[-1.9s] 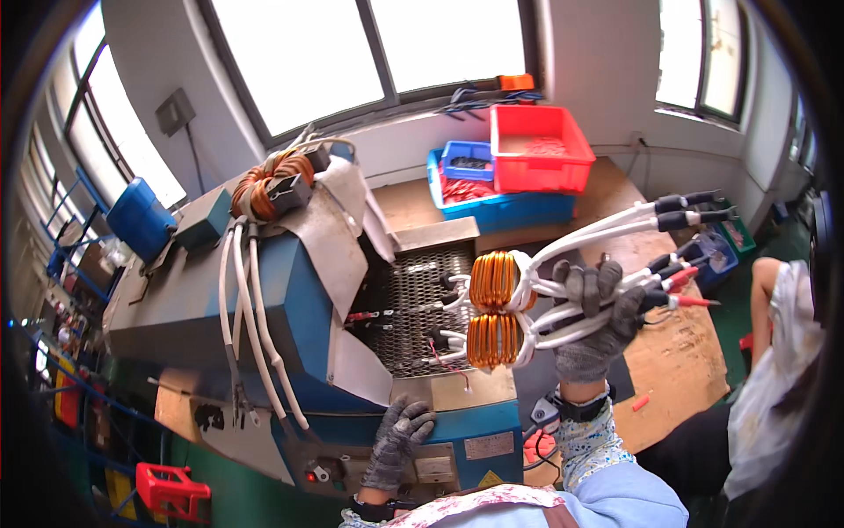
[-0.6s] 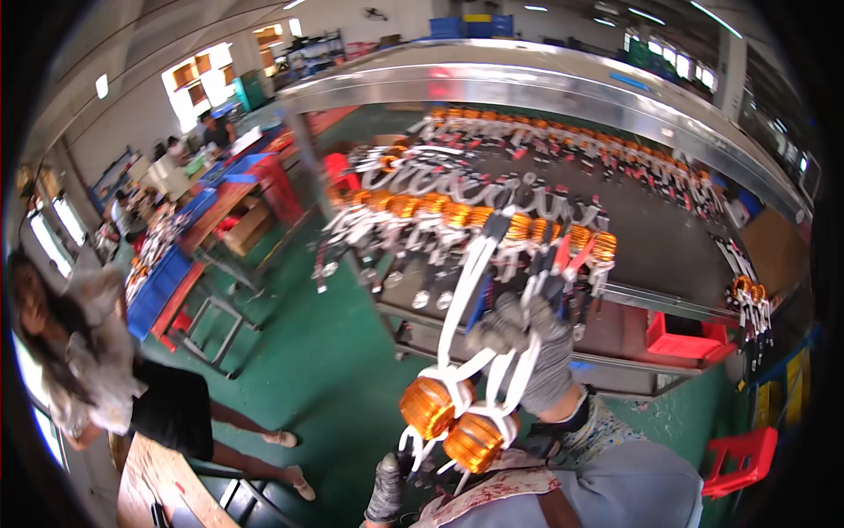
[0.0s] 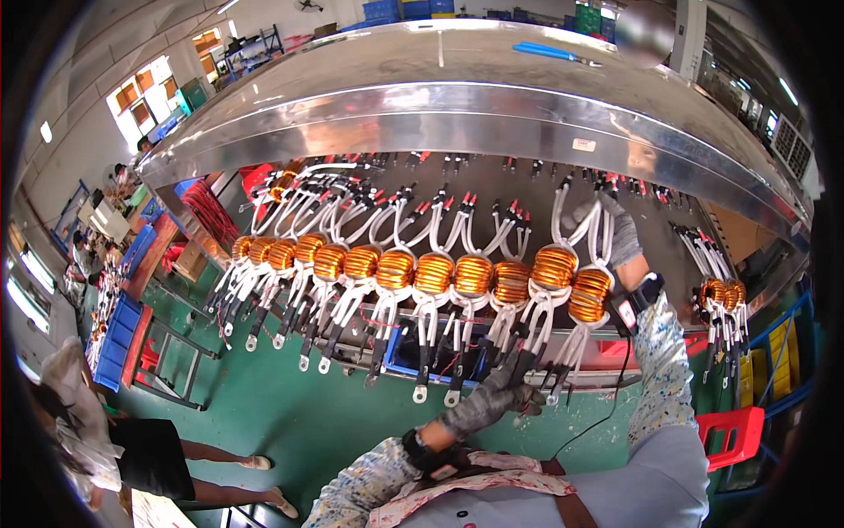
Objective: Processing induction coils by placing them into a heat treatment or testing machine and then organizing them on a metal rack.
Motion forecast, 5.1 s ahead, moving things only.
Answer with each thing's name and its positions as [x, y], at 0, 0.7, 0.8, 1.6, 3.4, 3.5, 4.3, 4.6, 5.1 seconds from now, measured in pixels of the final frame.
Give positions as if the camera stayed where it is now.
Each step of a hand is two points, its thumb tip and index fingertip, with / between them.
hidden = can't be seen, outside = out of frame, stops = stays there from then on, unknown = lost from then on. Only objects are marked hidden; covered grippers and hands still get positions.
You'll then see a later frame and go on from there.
pair of copper coils with white leads: [571, 280] [567, 286] [567, 286] [408, 296] hidden hidden hidden hidden hidden
left hand: [528, 392]/[520, 348] [542, 396]/[534, 359] [540, 397]/[533, 359] [327, 484]/[330, 472] outside outside outside unknown
right hand: [604, 195]/[594, 199] [586, 257]/[578, 263] [584, 258]/[577, 263] [276, 147]/[248, 101] [326, 382]/[320, 377] [343, 478]/[341, 471] unknown

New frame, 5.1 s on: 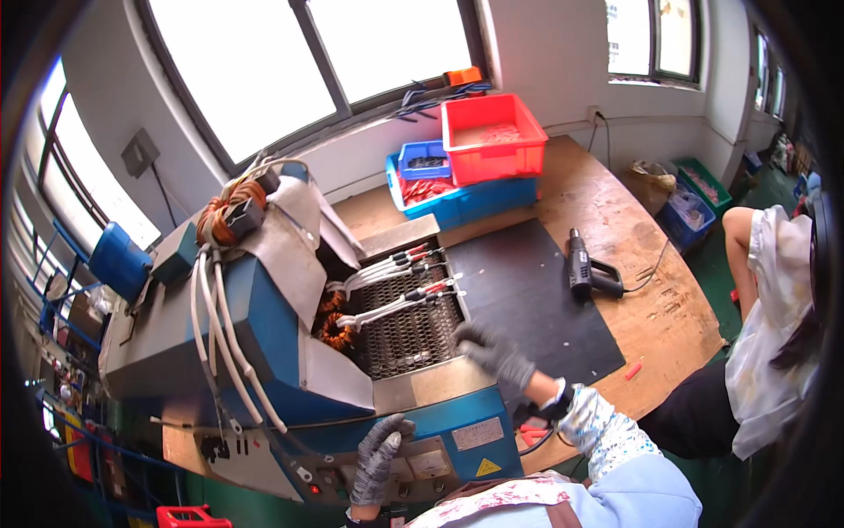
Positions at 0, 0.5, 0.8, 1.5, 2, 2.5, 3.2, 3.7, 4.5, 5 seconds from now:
pair of copper coils with white leads: [338, 317] [338, 317] [338, 317] [338, 317] [338, 317] [338, 317] [338, 317] [383, 301] [398, 289] [404, 287]
left hand: [397, 436]/[401, 419] [392, 388]/[400, 367] [397, 387]/[407, 366] [399, 388]/[409, 367] [402, 393]/[407, 370] [396, 397]/[404, 374] [394, 397]/[402, 376] [392, 403]/[399, 381] [390, 398]/[396, 377] [398, 379]/[393, 355]
right hand: [461, 349]/[457, 337] [453, 397]/[448, 385] [460, 389]/[458, 377] [467, 378]/[468, 372] [469, 378]/[469, 373] [470, 378]/[469, 371] [447, 328]/[447, 330] [433, 287]/[427, 292] [454, 256]/[443, 258] [457, 239]/[441, 242]

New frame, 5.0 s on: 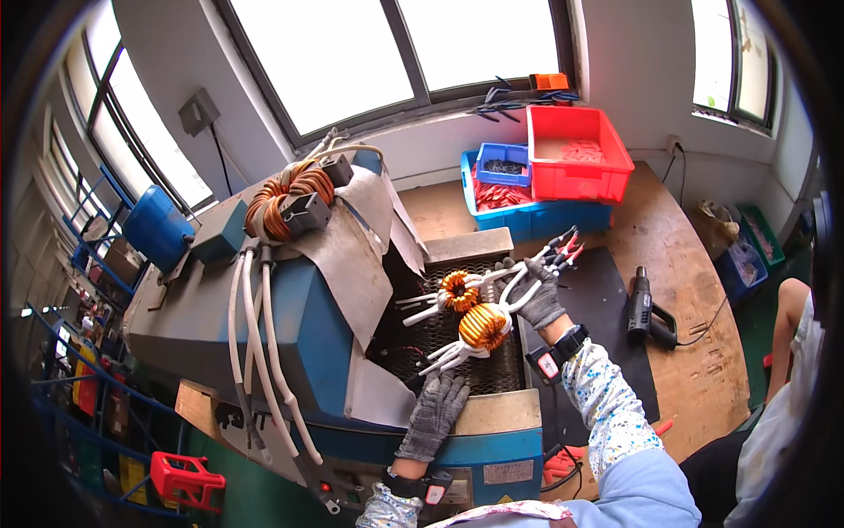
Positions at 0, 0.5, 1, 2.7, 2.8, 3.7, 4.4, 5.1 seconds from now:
pair of copper coils with white leads: [473, 312] [470, 344] [517, 326] [560, 346] [543, 330] [611, 433] hidden hidden
left hand: [441, 396]/[440, 369] [441, 410]/[456, 387] [477, 384]/[477, 353] [496, 374]/[499, 350] [485, 365]/[498, 351] [551, 439]/[560, 396] outside unknown
right hand: [531, 260]/[513, 259] [570, 321]/[538, 317] [617, 307]/[592, 309] [642, 362]/[620, 371] [622, 346]/[602, 354] [717, 464]/[684, 460] unknown

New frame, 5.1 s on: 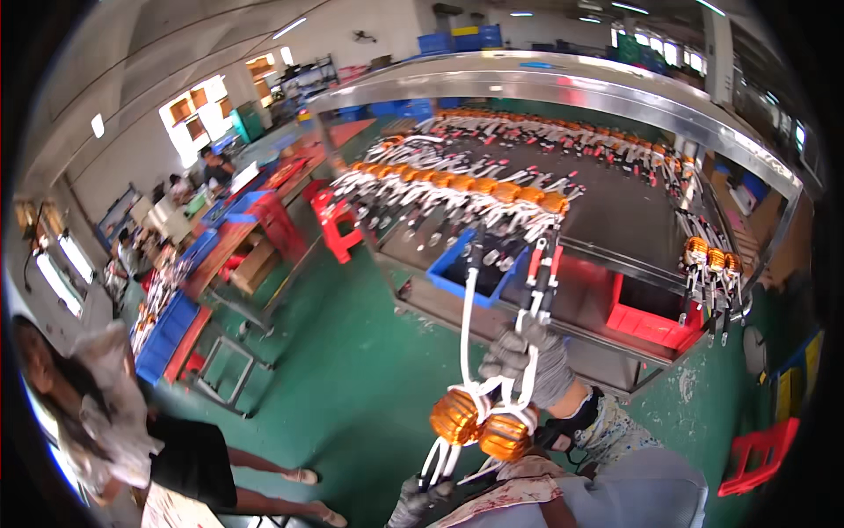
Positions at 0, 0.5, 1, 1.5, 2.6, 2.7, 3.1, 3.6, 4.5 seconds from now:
pair of copper coils with white leads: [481, 426] [582, 206] [580, 210] [581, 207] [575, 206] [575, 206] hidden hidden hidden
left hand: [448, 484]/[451, 470] [549, 300]/[549, 295] [558, 271]/[561, 274] [559, 280]/[559, 278] [460, 408]/[455, 406] [443, 431]/[439, 429] [371, 503]/[367, 498] outside unknown
right hand: [529, 319]/[522, 354] [619, 177]/[612, 188] [595, 233]/[599, 238] [605, 222]/[598, 224] [598, 272]/[599, 267] [596, 273]/[598, 262] [389, 452]/[375, 443] outside unknown

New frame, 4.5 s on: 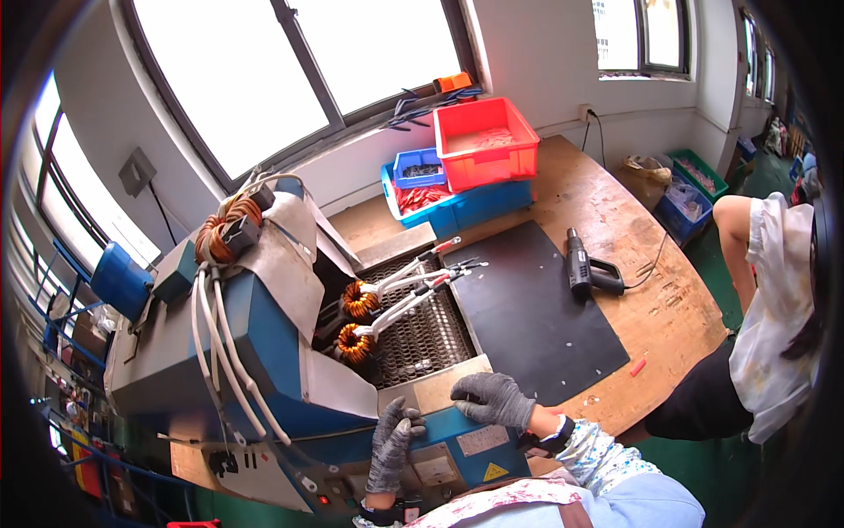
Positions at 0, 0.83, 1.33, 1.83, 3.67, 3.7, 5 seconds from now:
pair of copper coils with white leads: [357, 321] [375, 324] [376, 313] [380, 310] [410, 305] [416, 306] hidden
left hand: [407, 422]/[404, 400] [403, 407]/[404, 386] [373, 374]/[405, 368] [398, 382]/[395, 364] [421, 360]/[448, 350] [427, 364]/[457, 352] outside
right hand: [460, 402]/[457, 392] [422, 319]/[421, 327] [417, 314]/[408, 313] [430, 314]/[418, 311] [512, 270]/[493, 279] [526, 278]/[504, 285] unknown

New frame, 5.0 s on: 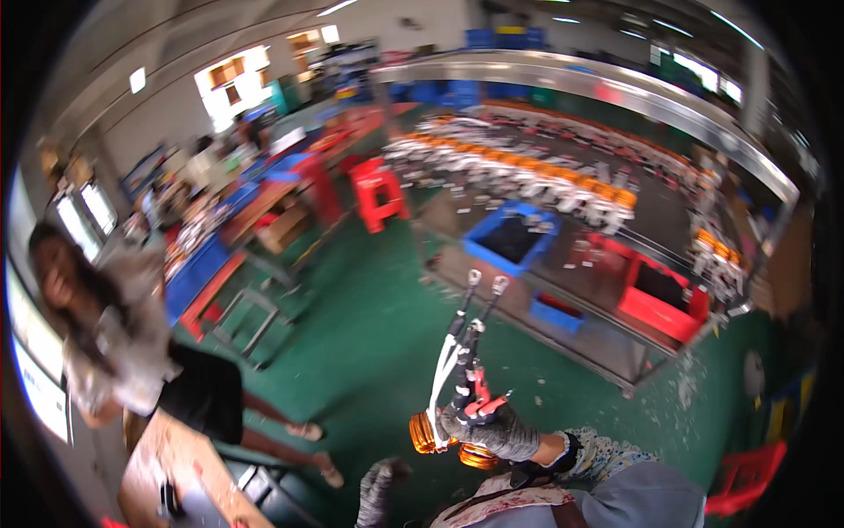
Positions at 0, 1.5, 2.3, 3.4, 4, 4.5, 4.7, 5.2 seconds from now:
pair of copper coils with white leads: [452, 442] [644, 229] [653, 209] stops
pair of copper coils with white leads: [712, 244] [712, 244] [712, 244] [704, 256] [691, 255] [715, 239] [713, 265] [675, 355]
left hand: [387, 467]/[400, 457] [618, 263]/[616, 265] [601, 308]/[597, 310] [697, 242]/[685, 239] [682, 261]/[672, 243] [711, 243]/[698, 227] [714, 271]/[698, 245] [672, 375]/[653, 336]
right hand: [450, 430]/[456, 415] [653, 227]/[652, 233] [694, 182]/[685, 183] [717, 282]/[712, 248] [703, 266]/[692, 261] [724, 252]/[716, 242] [720, 282]/[710, 269] [694, 326]/[670, 338]

